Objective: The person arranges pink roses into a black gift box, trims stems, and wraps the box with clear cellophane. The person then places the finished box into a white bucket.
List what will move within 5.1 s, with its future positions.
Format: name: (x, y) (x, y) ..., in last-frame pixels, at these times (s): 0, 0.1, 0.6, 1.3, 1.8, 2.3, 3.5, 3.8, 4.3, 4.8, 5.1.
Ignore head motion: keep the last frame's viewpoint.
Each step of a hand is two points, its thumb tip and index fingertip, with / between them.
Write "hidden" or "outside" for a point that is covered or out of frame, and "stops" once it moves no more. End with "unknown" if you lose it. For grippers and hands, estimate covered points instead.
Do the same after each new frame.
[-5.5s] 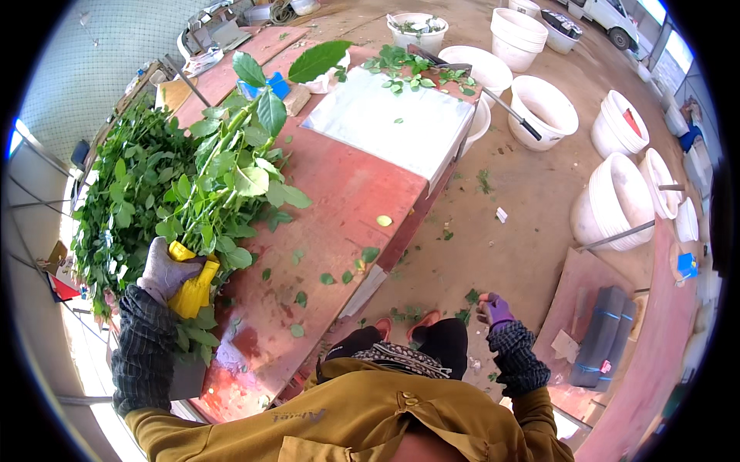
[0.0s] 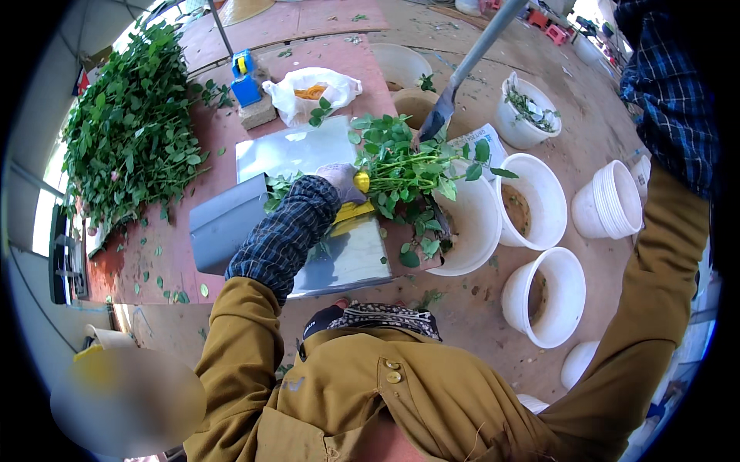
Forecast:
rose bouquet in black wrapper: (303, 199) (311, 194) (314, 195) (308, 199) (307, 201) (306, 186) (327, 217) (325, 219) (306, 208) (308, 200) (301, 213)
yellow ribbed grip pad: (356, 199) (364, 201) (368, 198) (367, 193) (364, 204) (368, 198) (391, 198) (388, 200) (375, 197) (316, 236) (303, 249)
long metal stem cutter lever: (476, 52) (484, 56) (485, 57) (528, 211) (464, 269) (450, 256) stops
orange rubber band: hidden hidden hidden hidden hidden hidden hidden (319, 97) (370, 154) (476, 306) (462, 275)
left hand: (363, 200)/(356, 183) (368, 205)/(360, 185) (372, 201)/(364, 182) (370, 199)/(362, 182) (369, 207)/(358, 189) (365, 207)/(358, 189) (377, 209)/(377, 202) (376, 210)/(375, 203) (374, 206)/(364, 193) (335, 226)/(333, 199) (326, 236)/(323, 202)
right hand: outside outside outside/(610, 8) (644, 300)/(650, 300) (470, 373)/(477, 376) (450, 332)/(451, 332) (329, 97)/(329, 97) (317, 99)/(322, 96) (367, 159)/(371, 158) (472, 310)/(469, 310) (477, 343)/(457, 343)

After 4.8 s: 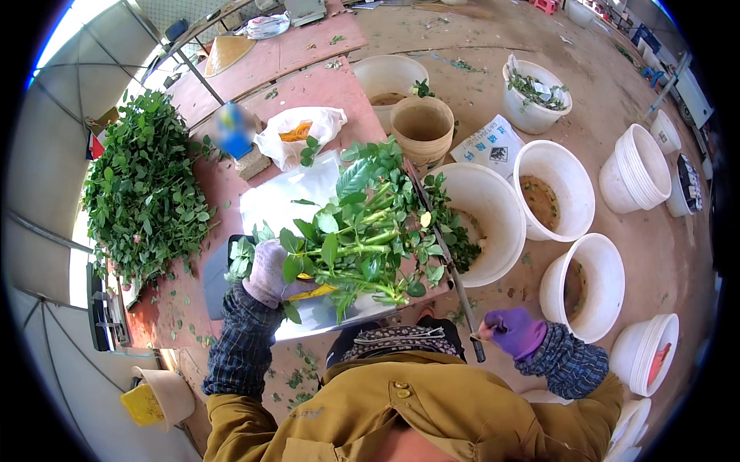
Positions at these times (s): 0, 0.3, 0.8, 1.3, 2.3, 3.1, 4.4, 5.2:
rose bouquet in black wrapper: (295, 256) (290, 270) (288, 290) (290, 223) (292, 276) (296, 296) (281, 245) (296, 263)
yellow ribbed grip pad: (308, 289) (296, 304) (308, 265) (321, 228) (307, 310) (301, 320) (316, 244) (345, 258)
orange rubber band: (483, 333) (458, 312) (377, 244) (380, 236) (386, 217) (382, 251) (419, 200) (416, 193)
left hand: (324, 277)/(319, 251) (314, 290)/(308, 257) (291, 305)/(292, 278) (334, 229)/(315, 210) (316, 302)/(309, 272) (310, 326)/(303, 289) (324, 244)/(303, 219) (350, 262)/(335, 236)
right hand: (479, 337)/(477, 338) (485, 371)/(467, 370) (391, 264)/(359, 228) (299, 377)/(285, 366) (407, 239)/(372, 217) (398, 273)/(381, 256) (360, 197)/(360, 199) (414, 166)/(417, 162)

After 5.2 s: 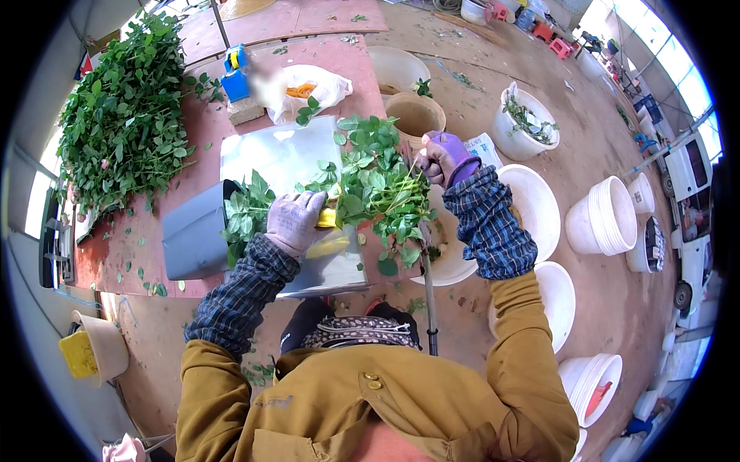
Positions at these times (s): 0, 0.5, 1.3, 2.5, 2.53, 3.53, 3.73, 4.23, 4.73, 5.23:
rose bouquet in black wrapper: (272, 217) (271, 201) (315, 197) (361, 188) (362, 187) (315, 206) stops
yellow ribbed grip pad: (327, 219) (338, 195) (379, 212) (379, 220) stops
clear cellophane sheet: (291, 206) (291, 206) (291, 206) (291, 206) (291, 206) (284, 275) (274, 282) (275, 283) (270, 282) (255, 286)
left hand: (330, 226)/(322, 196) (347, 201)/(334, 180) (353, 252)/(346, 222) (268, 302)/(261, 292) (267, 301)/(262, 292) (274, 334)/(283, 329) (276, 378)/(261, 337) (246, 337)/(264, 327) (253, 338)/(247, 320) (248, 342)/(238, 337)
right hand: (417, 145)/(421, 142) (370, 253)/(367, 234) (375, 175)/(362, 161) (353, 154)/(352, 152) (355, 155)/(354, 153) (282, 339)/(284, 331) (274, 347)/(280, 342) (277, 346)/(284, 342) (271, 341)/(272, 335) (274, 342)/(269, 336)

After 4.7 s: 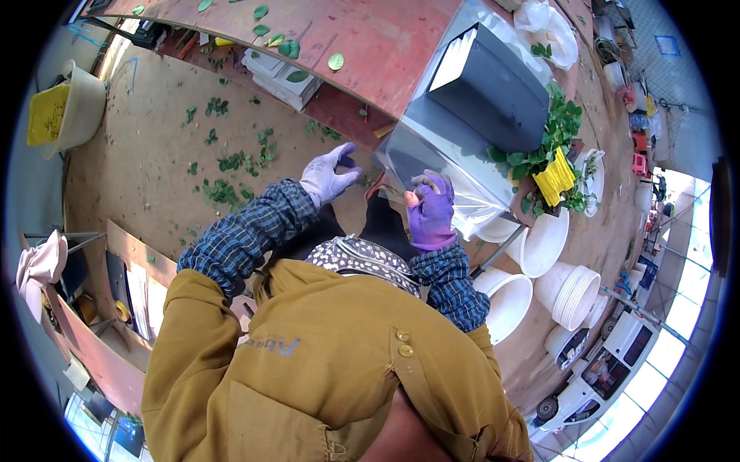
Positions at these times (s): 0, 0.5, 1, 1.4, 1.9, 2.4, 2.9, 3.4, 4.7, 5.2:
rose bouquet in black wrapper: (512, 118) (512, 118) (512, 118) (512, 118) (512, 118) (512, 118) (512, 118) (512, 118) (504, 121) (500, 134)
clear cellophane sheet: (457, 144) (464, 142) (467, 140) (468, 138) (454, 129) (465, 122) (501, 135) (502, 133) (507, 90) (506, 72)
left hand: (359, 177)/(354, 151) (396, 186)/(400, 176) (393, 180)/(415, 156) (413, 191)/(413, 189) (378, 171)/(380, 169) (385, 174)/(387, 170) (417, 119)/(435, 50) (440, 148)/(452, 140) (474, 51)/(460, 49) (462, 57)/(460, 57)
right hand: (405, 197)/(413, 192) (430, 204)/(439, 197) (429, 196)/(440, 199) (415, 202)/(432, 202) (484, 120)/(494, 125) (506, 117)/(516, 112) (485, 148)/(497, 140) (528, 198)/(536, 193) (558, 134)/(553, 138) (556, 95)/(557, 99)

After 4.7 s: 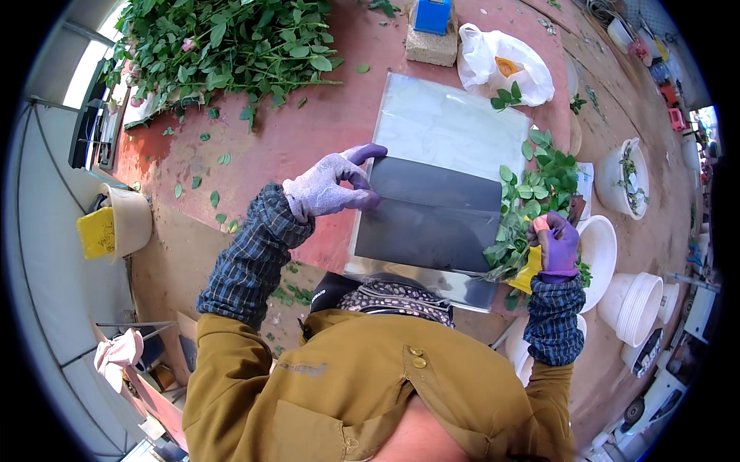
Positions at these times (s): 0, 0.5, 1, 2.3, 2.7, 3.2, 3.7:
rose bouquet in black wrapper: (468, 225) (465, 242) (466, 237) (474, 237) (475, 231) (518, 228) (484, 231)
clear cellophane sheet: (437, 219) (433, 204) (426, 198) (408, 223) (397, 223) (441, 208) (418, 215)
piece of clear tape: hidden hidden (441, 4) (417, 185) (408, 198) hidden hidden
left hand: (373, 207)/(365, 201) (367, 214)/(368, 212) (371, 220)/(365, 221) (374, 207)/(367, 212) (315, 169)/(328, 167) (354, 281)/(379, 273) (360, 197)/(385, 198)
right hand: (537, 219)/(535, 222) (531, 162)/(535, 165) (447, 0)/(456, 8) (417, 183)/(424, 160) (420, 205)/(413, 169) (442, 169)/(456, 159) (440, 186)/(451, 159)

